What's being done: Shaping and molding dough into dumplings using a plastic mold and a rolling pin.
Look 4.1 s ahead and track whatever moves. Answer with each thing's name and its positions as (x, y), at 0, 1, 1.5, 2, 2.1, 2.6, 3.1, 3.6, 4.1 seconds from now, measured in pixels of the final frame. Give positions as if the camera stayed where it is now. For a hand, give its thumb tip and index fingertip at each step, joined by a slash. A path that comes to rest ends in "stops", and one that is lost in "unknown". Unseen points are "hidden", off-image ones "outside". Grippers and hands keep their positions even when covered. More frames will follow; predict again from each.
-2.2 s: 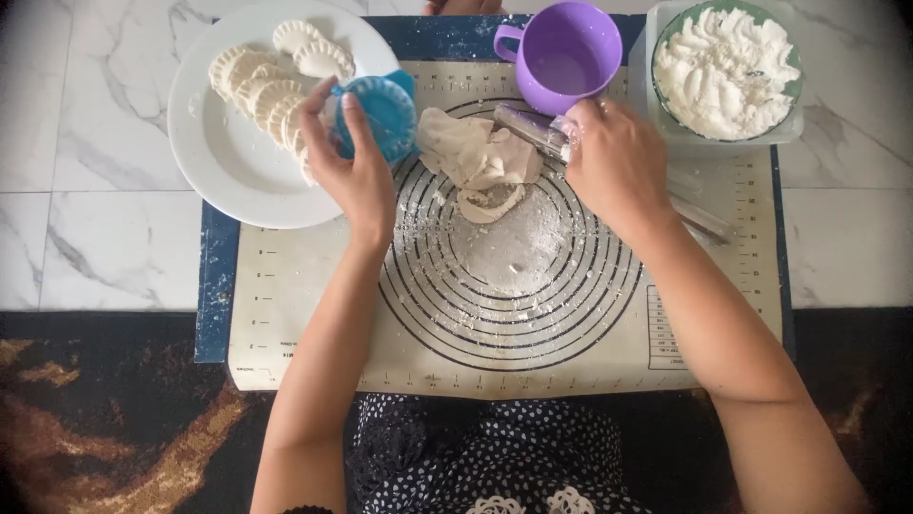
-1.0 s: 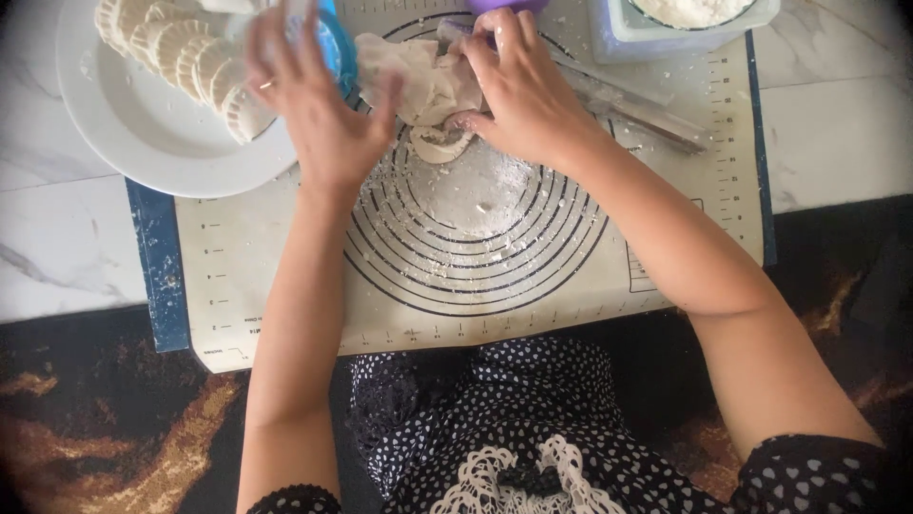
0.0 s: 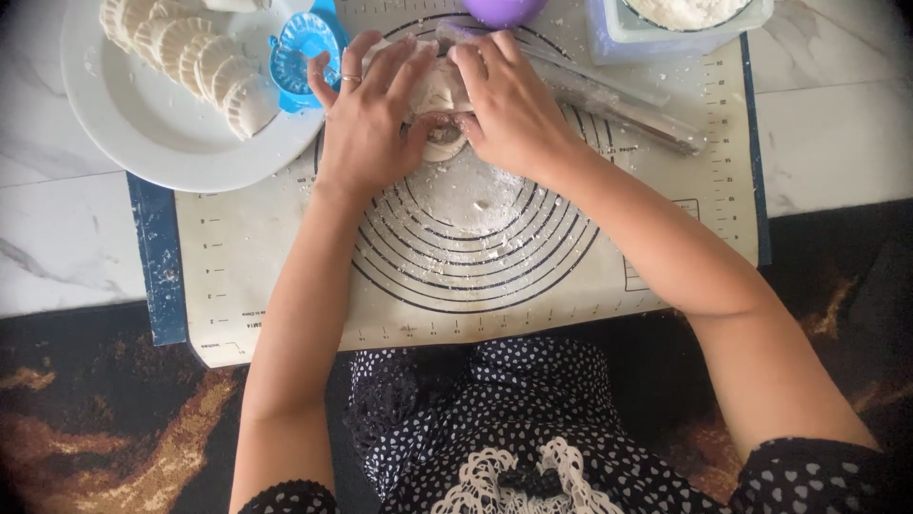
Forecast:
large lump of dough: (432, 83) (432, 82) (418, 81) (418, 75) (418, 76) (419, 78) (414, 79) (397, 71) (399, 68)
small piece of dough: hidden (462, 90) (468, 85) (485, 55) (486, 55) (489, 58) (487, 64) (451, 68) (448, 68)
left hand: (440, 109)/(432, 46) (430, 116)/(431, 48) (436, 122)/(427, 40) (453, 125)/(439, 56) (457, 124)/(442, 58) (459, 121)/(441, 64) (457, 122)/(440, 67) (478, 126)/(426, 59) (443, 111)/(424, 62)
right hand: (464, 111)/(457, 54) (469, 108)/(471, 43) (456, 107)/(450, 53) (463, 72)/(451, 51) (461, 72)/(453, 53) (465, 66)/(460, 63) (468, 69)/(465, 72) (442, 97)/(441, 39) (456, 93)/(436, 35)

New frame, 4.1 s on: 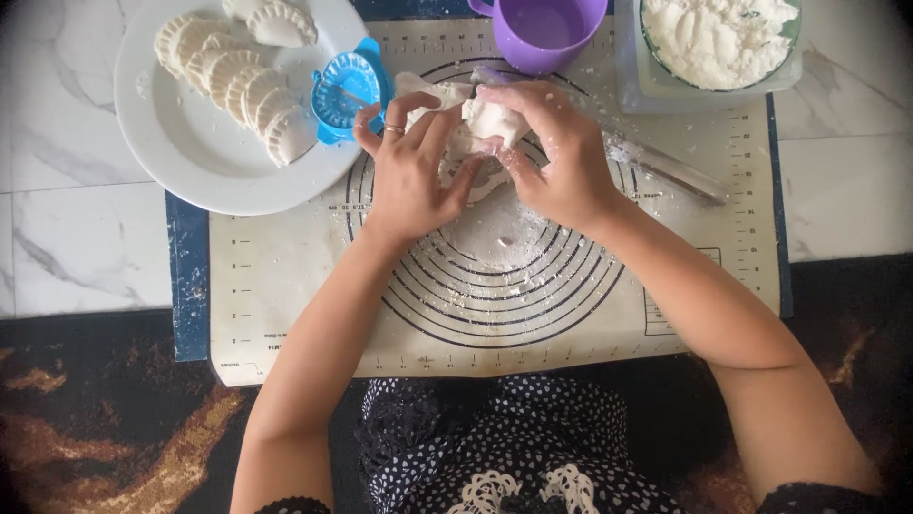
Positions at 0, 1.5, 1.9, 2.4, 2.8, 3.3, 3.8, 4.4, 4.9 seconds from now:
small piece of dough: (492, 121) (528, 119) (535, 109) (511, 131) (483, 173) (499, 148) (498, 159) stops
curved strip of dough: (485, 187) (485, 187) (485, 187) (485, 187) (485, 187) (461, 178) (469, 169) stops
left hand: (479, 155)/(465, 110) (439, 122)/(434, 55) (438, 123)/(420, 53) (433, 122)/(418, 62) (428, 120)/(413, 63) (446, 199)/(423, 55) (464, 175)/(414, 51) (456, 174)/(426, 58) (457, 171)/(427, 59)
right hand: (497, 143)/(485, 93) (518, 112)/(505, 117) (528, 99)/(519, 117) (510, 125)/(497, 133) (479, 197)/(474, 160) (492, 154)/(496, 132) (496, 169)/(495, 135) (502, 166)/(497, 125) (500, 165)/(490, 128)

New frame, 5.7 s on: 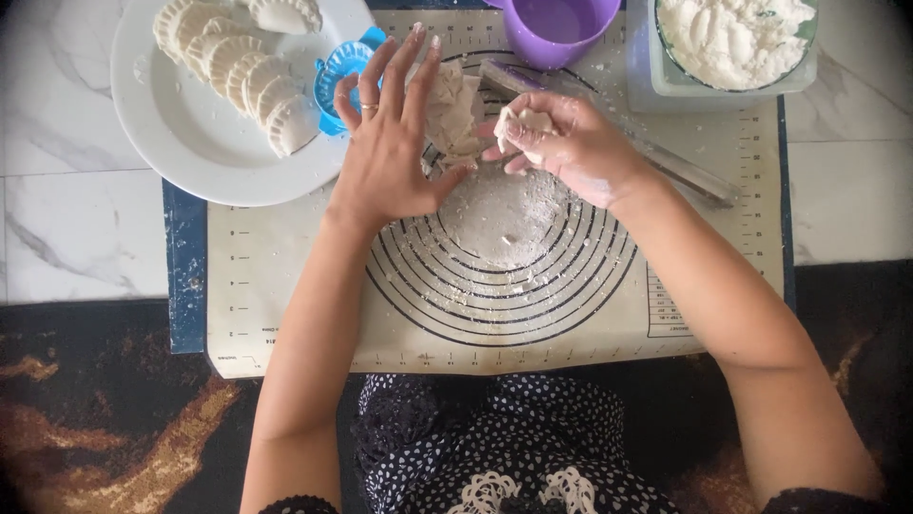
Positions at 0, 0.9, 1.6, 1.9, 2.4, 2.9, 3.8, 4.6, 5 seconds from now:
small piece of dough: (522, 131) (569, 99) (563, 98) (573, 101) (533, 132) (524, 190) (521, 197) (513, 175) (509, 172)
left hand: (467, 164)/(436, 46) (501, 132)/(449, 51) (498, 208)/(487, 96) (482, 167)/(453, 68) (494, 151)/(443, 53) (527, 214)/(495, 155) (508, 216)/(504, 172) (492, 176)/(500, 173) (483, 178)/(490, 172)
right hand: (510, 137)/(506, 126) (532, 106)/(549, 108) (539, 100)/(536, 82) (544, 97)/(550, 86) (510, 153)/(511, 109) (564, 204)/(531, 171) (543, 216)/(524, 169) (549, 177)/(517, 164) (545, 170)/(517, 159)

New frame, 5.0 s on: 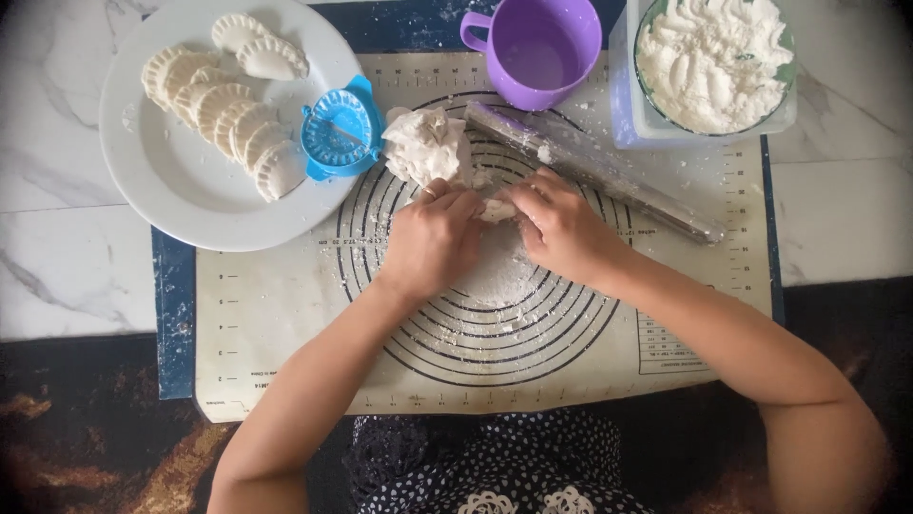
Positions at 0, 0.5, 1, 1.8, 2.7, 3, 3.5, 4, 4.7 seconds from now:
small piece of dough: (496, 210) (483, 236) (491, 230) (487, 217) (500, 223) (497, 223) (496, 225) (497, 225) (493, 214)
left hand: (470, 217)/(477, 212) (475, 252)/(469, 232) (488, 243)/(478, 217) (491, 216)/(463, 218) (479, 220)/(473, 210) (482, 234)/(477, 208) (506, 243)/(477, 186) (493, 232)/(481, 193) (480, 217)/(479, 187)
right hand: (533, 206)/(504, 198) (519, 249)/(502, 234) (516, 241)/(500, 211) (525, 214)/(493, 203) (536, 228)/(506, 198) (523, 243)/(496, 194) (524, 247)/(502, 208) (524, 225)/(494, 206) (523, 212)/(494, 198)

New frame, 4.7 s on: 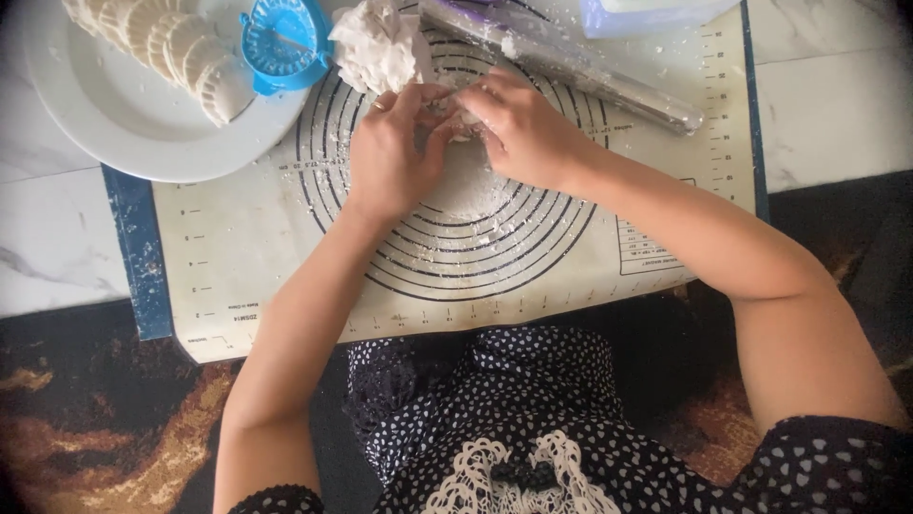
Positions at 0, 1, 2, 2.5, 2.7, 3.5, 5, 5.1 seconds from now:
small piece of dough: (459, 123) (476, 129) (478, 125) (470, 119) (474, 128) (469, 127) (435, 72) (434, 74)
left hand: (446, 127)/(440, 89) (456, 149)/(455, 110) (468, 128)/(454, 122) (451, 125)/(447, 123) (465, 144)/(458, 127) (459, 131)/(452, 127) (409, 85)/(401, 84) (408, 88)/(401, 83)
right hand: (493, 122)/(459, 104) (508, 152)/(480, 107) (504, 127)/(481, 113) (498, 116)/(476, 105) (504, 142)/(479, 123) (506, 126)/(471, 107) (526, 44)/(514, 36) (525, 42)/(513, 34)

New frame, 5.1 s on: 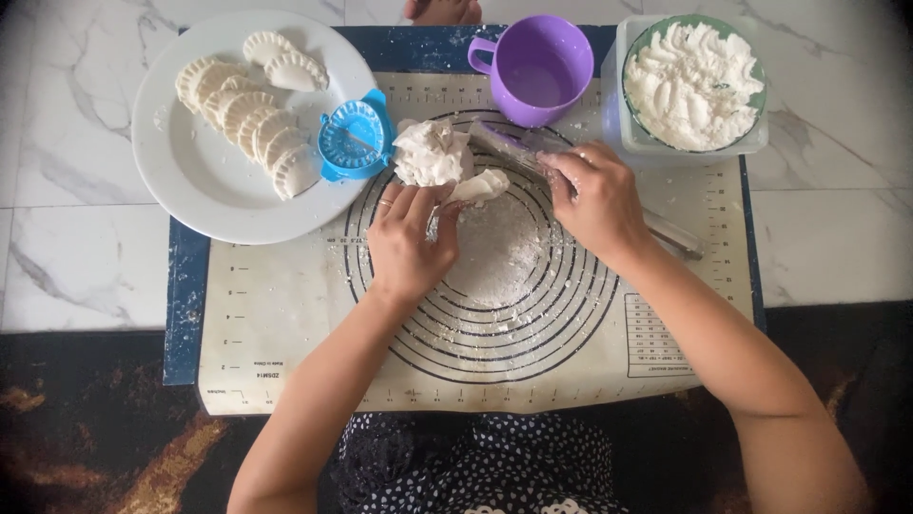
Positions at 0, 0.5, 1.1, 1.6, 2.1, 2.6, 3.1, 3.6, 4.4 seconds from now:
small piece of dough: (479, 187) (455, 162) (471, 194) (491, 193) (486, 188) (483, 234) (484, 238) (485, 236) (476, 223)
left hand: (456, 196)/(450, 192) (429, 178)/(424, 175) (461, 201)/(460, 192) (436, 177)/(439, 164) (425, 185)/(435, 174) (459, 226)/(461, 202) (480, 263)/(463, 217) (474, 249)/(466, 230) (472, 236)/(461, 235)
right hand: (555, 165)/(545, 158) (507, 176)/(498, 173) (484, 208)/(474, 187) (492, 193)/(489, 173) (486, 226)/(478, 168) (498, 251)/(476, 210) (503, 254)/(485, 221) (507, 243)/(485, 223) (509, 220)/(476, 209)

